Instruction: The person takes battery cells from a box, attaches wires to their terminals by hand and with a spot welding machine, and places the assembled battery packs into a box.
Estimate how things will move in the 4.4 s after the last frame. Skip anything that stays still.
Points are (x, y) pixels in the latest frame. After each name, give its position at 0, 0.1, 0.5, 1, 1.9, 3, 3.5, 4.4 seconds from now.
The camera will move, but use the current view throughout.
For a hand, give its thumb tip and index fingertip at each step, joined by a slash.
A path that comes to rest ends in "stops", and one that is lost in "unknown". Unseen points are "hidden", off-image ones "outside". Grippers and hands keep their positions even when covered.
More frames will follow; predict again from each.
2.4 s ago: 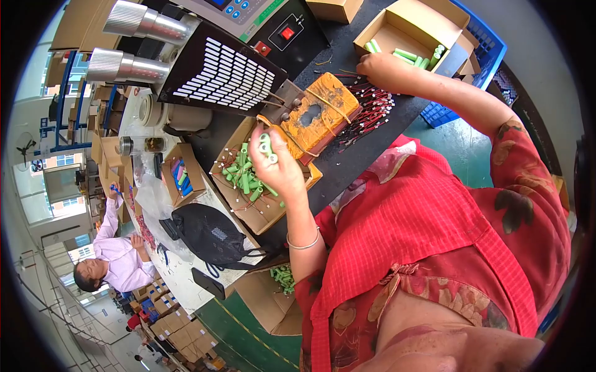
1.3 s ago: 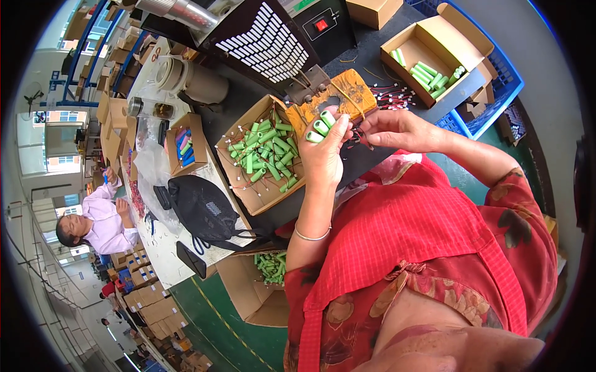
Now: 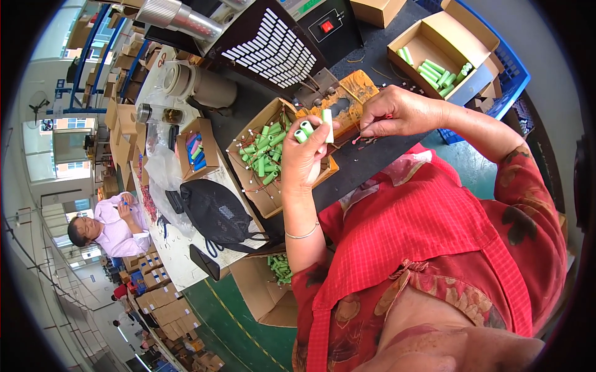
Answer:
bunch of green battery cells: (308, 129) (308, 124) (321, 114) (321, 113) (296, 143) (329, 121) (324, 111) (322, 115)
red and black connector wire: (350, 141) (344, 132) (342, 104) (341, 99) hidden hidden hidden hidden
red and black connector wire: hidden hidden hidden hidden hidden (351, 95) (338, 100) (339, 103)
left hand: (326, 126)/(321, 114) (325, 120)/(319, 111) (332, 111)/(328, 105) (330, 110)/(327, 109) (312, 137)/(301, 123) (344, 115)/(332, 102) (336, 108)/(327, 100) (335, 114)/(323, 102)
right hand: (369, 136)/(366, 132) (365, 126)/(362, 121) (357, 108)/(350, 100) (361, 94)/(351, 85) (401, 90)/(401, 91) (361, 105)/(363, 112) (341, 100)/(345, 105) (344, 102)/(347, 104)

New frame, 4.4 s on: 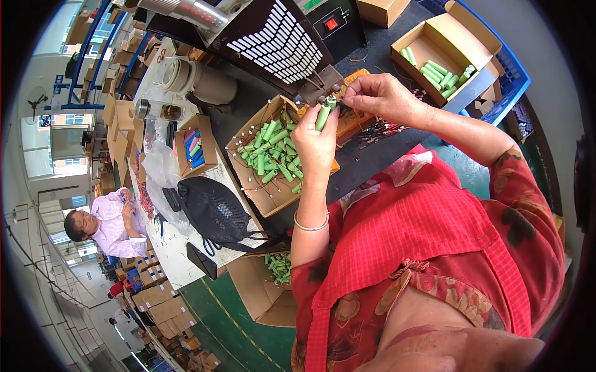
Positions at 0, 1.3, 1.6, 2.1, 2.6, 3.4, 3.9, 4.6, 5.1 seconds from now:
bunch of green battery cells: (324, 113) (310, 123) (328, 109) (333, 103) (332, 113) (332, 104) hidden hidden hidden
bunch of green battery cells: hidden hidden hidden hidden (435, 73) (435, 73) (435, 73) (421, 96) (412, 112)
red and black connector wire: hidden (383, 62) (366, 92) (343, 95) (355, 120) (342, 99) hidden hidden hidden
left hand: (337, 112)/(326, 100) (319, 126)/(301, 111) (333, 112)/(326, 105) (336, 109)/(329, 103) (335, 120)/(328, 105) (333, 109)/(328, 103) (362, 137)/(357, 124) (430, 92)/(428, 79) (427, 113)/(423, 106)
right hand: (348, 101)/(350, 103) (395, 77)/(391, 72) (377, 90)/(379, 95) (348, 97)/(352, 100) (369, 120)/(365, 117) (348, 104)/(344, 103) (448, 79)/(437, 71) (419, 70)/(432, 76) (415, 73)/(423, 68)

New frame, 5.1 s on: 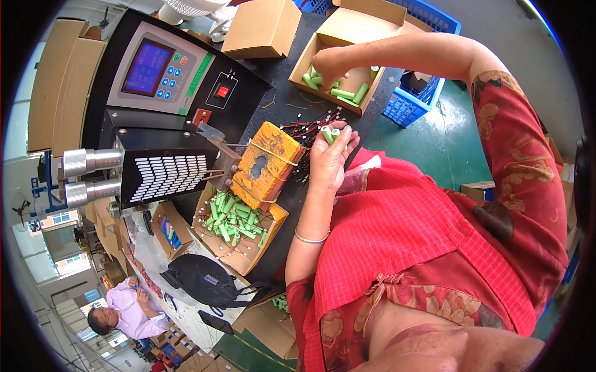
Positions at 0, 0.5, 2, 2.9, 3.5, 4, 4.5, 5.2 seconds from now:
bunch of green battery cells: (332, 136) (333, 137) (348, 203) (346, 205) (265, 197) (263, 193) (255, 173) (240, 191)
red and black connector wire: hidden hidden hidden (303, 105) (303, 152) (280, 168) (256, 157) (272, 191)
left hand: (346, 131)/(342, 124) (341, 131)/(331, 116) (349, 195)/(356, 184) (362, 204)/(359, 196) (277, 184)/(267, 171) (277, 180)/(267, 173) (261, 167)/(251, 165) (254, 183)/(248, 175)
right hand: (329, 89)/(335, 78) (345, 134)/(335, 124) (358, 195)/(349, 189) (319, 114)/(320, 111) (315, 151)/(315, 151) (284, 170)/(288, 169) (256, 157)/(273, 160) (280, 182)/(275, 179)

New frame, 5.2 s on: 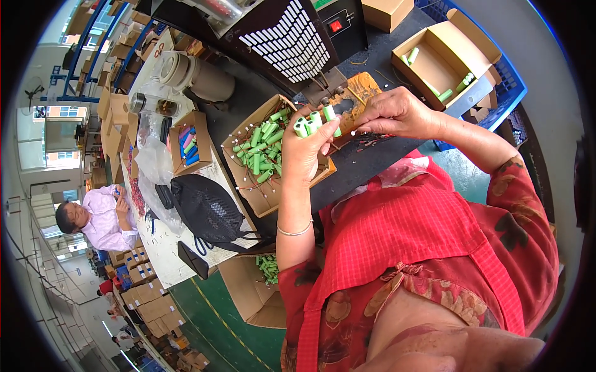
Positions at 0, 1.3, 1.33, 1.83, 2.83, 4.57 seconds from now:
bunch of green battery cells: (312, 123) (268, 164) (268, 163) (338, 126) (327, 113) (247, 161)
red and black connector wire: hidden (387, 79) (387, 80) (387, 152) (341, 98) hidden
left hand: (333, 121)/(326, 112) (266, 155)/(265, 144) (268, 153)/(268, 142) (361, 123)/(349, 109) (338, 111)/(330, 101) (256, 153)/(248, 144)
right hand: (367, 130)/(361, 125) (397, 89)/(399, 90) (398, 87)/(400, 87) (406, 156)/(406, 154) (344, 101)/(349, 107) (397, 94)/(398, 95)

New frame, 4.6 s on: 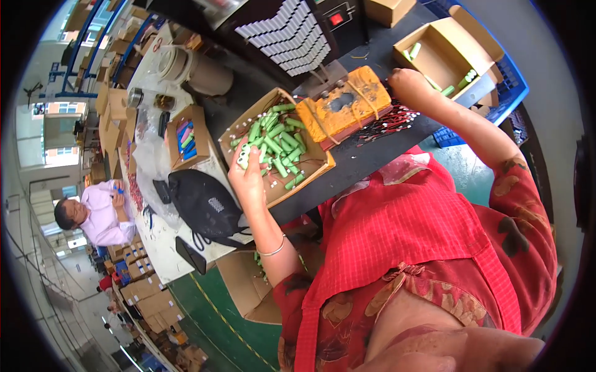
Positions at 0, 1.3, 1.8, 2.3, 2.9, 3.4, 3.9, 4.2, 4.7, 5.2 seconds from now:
bunch of green battery cells: (245, 156) (354, 126) (326, 111) (327, 107) (317, 115) (329, 110) (270, 131) (251, 146) (318, 128) (332, 117)
red and black connector wire: (386, 80) (385, 104) (344, 98) (341, 95) (357, 104) (343, 95) hidden hidden hidden hidden
red and black connector wire: hidden hidden hidden hidden hidden hidden hidden (394, 95) (398, 108) (359, 98)
left hand: (254, 148)/(247, 139) (378, 123)/(369, 109) (342, 109)/(329, 96) (337, 100)/(329, 94) (339, 110)/(329, 103) (338, 107)/(328, 93) (284, 120)/(275, 109) (257, 142)/(252, 135) (331, 127)/(324, 111) (350, 115)/(342, 104)
right hand: (397, 90)/(398, 90) (392, 113)/(393, 99) (356, 96)/(359, 105) (348, 99)/(349, 104) (374, 109)/(369, 100) (362, 108)/(350, 95) (399, 73)/(394, 66) (409, 99)/(406, 94) (405, 115)/(410, 113) (370, 106)/(371, 115)

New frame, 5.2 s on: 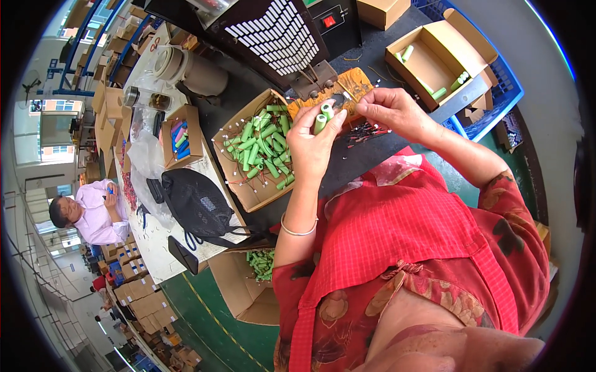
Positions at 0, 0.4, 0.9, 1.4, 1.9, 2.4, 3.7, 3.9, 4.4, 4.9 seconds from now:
bunch of green battery cells: (323, 117) (319, 107) (315, 115) (316, 108) (269, 126) (256, 146) (326, 102) (324, 101) (324, 109) (324, 100)
red and black connector wire: (350, 99) (336, 96) (345, 113) (334, 97) hidden hidden hidden hidden hidden hidden
red and black connector wire: hidden hidden hidden hidden hidden (389, 75) (340, 97) (335, 94) (349, 109) (334, 96)
left hand: (341, 116)/(333, 105) (333, 104)/(325, 97) (328, 114)/(324, 105) (327, 105)/(321, 98) (280, 119)/(271, 109) (263, 143)/(255, 131) (330, 109)/(320, 98) (327, 108)/(320, 98) (329, 118)/(323, 104) (325, 108)/(317, 95)
right hand: (360, 107)/(361, 116) (343, 101)/(346, 106) (358, 113)/(356, 113) (340, 98)/(342, 105) (376, 73)/(373, 69) (399, 95)/(397, 91) (346, 95)/(350, 103) (339, 96)/(343, 103) (359, 112)/(358, 113) (338, 99)/(340, 99)

